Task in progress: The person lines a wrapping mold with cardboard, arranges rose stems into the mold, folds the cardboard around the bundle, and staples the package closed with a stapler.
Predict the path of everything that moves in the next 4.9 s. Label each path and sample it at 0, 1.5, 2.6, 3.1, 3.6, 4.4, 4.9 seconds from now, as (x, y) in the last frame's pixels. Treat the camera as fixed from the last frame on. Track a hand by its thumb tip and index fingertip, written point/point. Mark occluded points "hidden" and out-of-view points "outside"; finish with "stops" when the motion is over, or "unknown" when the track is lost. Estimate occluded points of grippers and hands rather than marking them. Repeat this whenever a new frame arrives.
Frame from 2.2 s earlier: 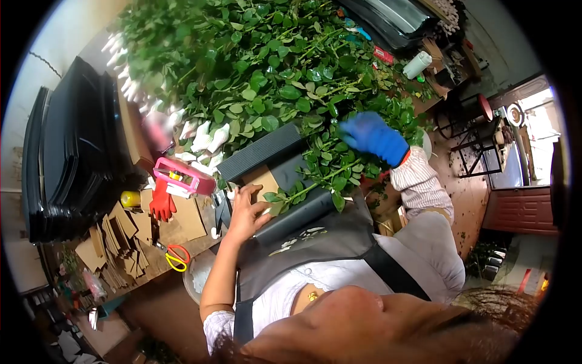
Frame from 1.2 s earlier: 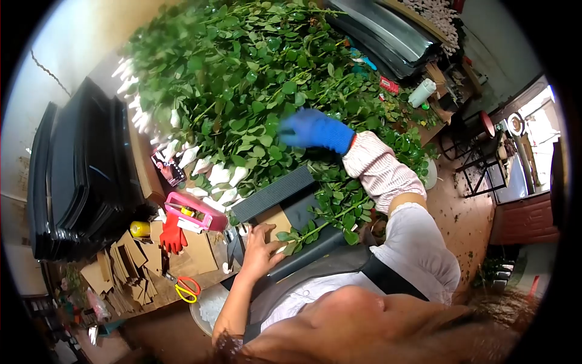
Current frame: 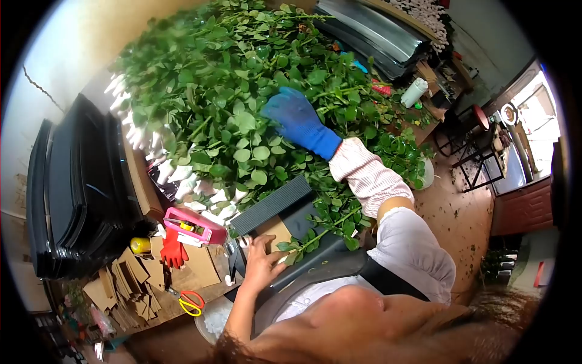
leafy rose stem: hidden (249, 155) (269, 225) (317, 230) stops
leafy rose stem: hidden hidden hidden hidden (234, 146) (318, 214) (314, 219)
left hand: (284, 266)/(286, 254) (283, 263)/(283, 256) (286, 263)/(283, 248) (285, 264)/(281, 245) (281, 255)/(282, 246) (283, 251)/(263, 229) (279, 253)/(274, 238)
right hand: (276, 122)/(264, 112) (283, 128)/(279, 121) (343, 151)/(319, 151) (370, 186)/(361, 183) (257, 125)/(244, 118) (352, 198)/(342, 194) (309, 123)/(300, 113)

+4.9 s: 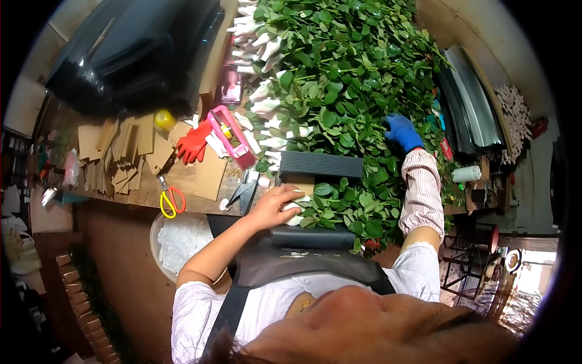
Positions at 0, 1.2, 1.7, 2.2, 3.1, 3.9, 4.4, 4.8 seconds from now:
leafy rose stem: hidden (380, 126) (363, 139) (420, 114) (342, 196) stops
left hand: (298, 210)/(303, 194) (299, 200)/(299, 193) (299, 200)/(299, 194) (300, 200)/(299, 195) (300, 201)/(303, 183) stops
right hand: (386, 129)/(384, 117) (437, 156)/(439, 146) (373, 152)/(362, 139) (428, 119)/(423, 101) (372, 148)/(371, 133) (382, 160)/(384, 142) (385, 214)/(389, 184) (382, 215)/(385, 201)

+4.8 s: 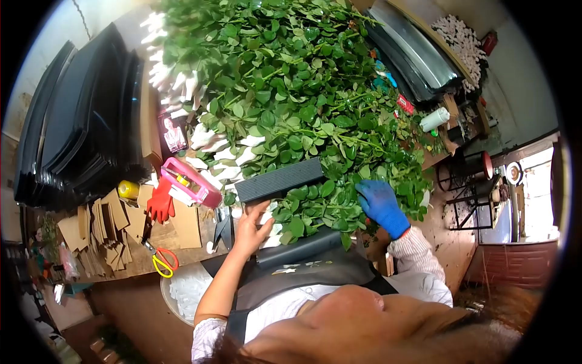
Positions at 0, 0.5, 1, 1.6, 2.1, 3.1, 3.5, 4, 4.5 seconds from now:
leafy rose stem: hidden hidden (260, 96) (276, 96) (276, 113) (312, 199) (287, 210) (281, 196) (282, 196)
white foam bud sleeves: hidden hidden hidden hidden hidden hidden hidden (260, 203) (245, 214)
left hand: (272, 220)/(267, 201) (274, 221)/(268, 202) (274, 221)/(268, 203) (273, 221)/(268, 202) (274, 221)/(268, 202) (271, 222)/(265, 206) (269, 223)/(263, 204) (262, 205)/(256, 210) (247, 213)/(240, 214)
right hand: (361, 200)/(358, 185) (349, 204)/(339, 186) (292, 104)/(285, 98) (317, 99)/(305, 86) (311, 98)/(308, 89) (350, 189)/(345, 180) (289, 226)/(284, 202) (286, 201)/(292, 194) (286, 207)/(291, 196)

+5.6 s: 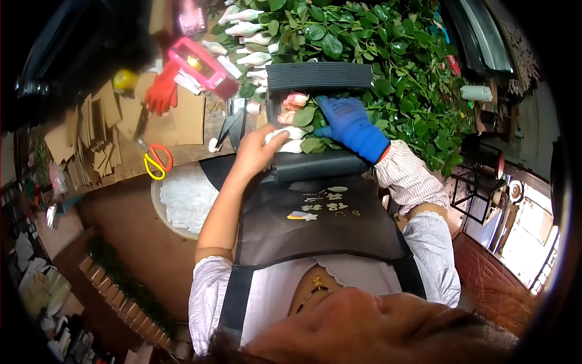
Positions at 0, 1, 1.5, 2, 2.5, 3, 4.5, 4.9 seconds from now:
leafy rose stem: (312, 134) (300, 133) stops
leafy rose stem: (318, 100) (329, 101) (329, 101) (329, 101) (329, 101) (318, 98) (330, 103) (330, 103)
white foam bud sleeves: (278, 135) (231, 161) hidden hidden hidden hidden hidden hidden
black corrugated wrapping sheet: hidden hidden hidden hidden hidden hidden (327, 178) (337, 188)
left hand: (286, 133)/(278, 139) (229, 164)/(221, 166) (298, 149)/(273, 108) (299, 137)/(281, 111) (298, 127)/(290, 118) (297, 126)/(273, 100) (289, 111)/(282, 105) (289, 111)/(282, 105)
right hand: (315, 134)/(321, 100) (318, 144)/(317, 138) (315, 150)/(318, 141) (311, 125)/(311, 114) (315, 124)/(323, 119) (313, 116)/(311, 108) (366, 190)/(364, 188) (438, 192)/(391, 183)

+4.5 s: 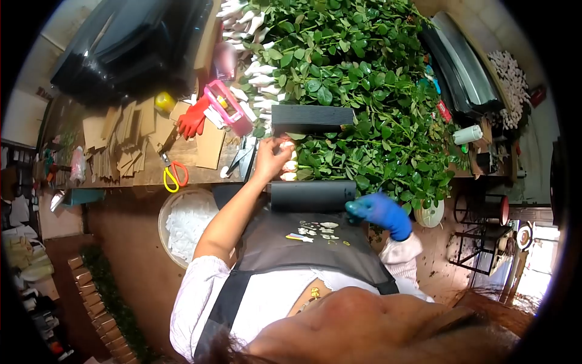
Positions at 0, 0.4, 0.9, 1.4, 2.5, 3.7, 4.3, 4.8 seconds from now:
black corrugated wrapping sheet: (312, 197) (317, 197) (310, 160) (310, 164) (311, 145) (320, 151) stops
brown cardboard piece: (209, 148) (209, 148) (209, 148) (209, 148) (204, 144) (300, 153) stops
leafy rose stem: hidden hidden hidden hidden hidden hidden (318, 58) (342, 23)
left hand: (289, 148)/(284, 144) (290, 149)/(284, 144) (282, 148)/(277, 147) (305, 166)/(305, 146) (309, 163)/(311, 139) (297, 165)/(294, 160) stops
right hand: (349, 212)/(350, 215) (411, 199)/(369, 201) (318, 168)/(322, 149) (304, 159)/(310, 151) (228, 147)/(218, 136) (314, 111)/(311, 103) (350, 50)/(351, 46) (379, 38)/(376, 26)

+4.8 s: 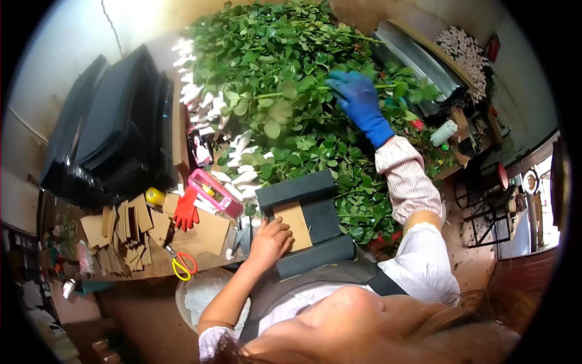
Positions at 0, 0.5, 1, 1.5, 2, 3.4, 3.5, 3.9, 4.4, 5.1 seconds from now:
leafy rose stem: (296, 92) (336, 227) (332, 233) stops
leafy rose stem: hidden hidden (282, 112) (272, 106) (317, 152) (335, 222) stops
leafy rose stem: hidden hidden hidden hidden hidden (254, 71) (258, 71) (324, 139) (293, 73) (342, 207)
left hand: (291, 239)/(290, 233) (295, 252)/(289, 223) (294, 250)/(292, 240) (294, 249)/(291, 239) (296, 251)/(296, 239) (294, 237)/(293, 231) (293, 237)/(293, 232) (293, 239)/(294, 232) (293, 239)/(295, 232) (287, 238)/(285, 213)
right hand: (334, 91)/(328, 80) (385, 213)/(379, 207) (305, 103)/(309, 85) (292, 91)/(283, 83) (335, 134)/(318, 130) (273, 57)/(273, 50) (283, 64)/(278, 54) (371, 135)/(362, 123) (321, 73)/(309, 61) (392, 202)/(383, 192)

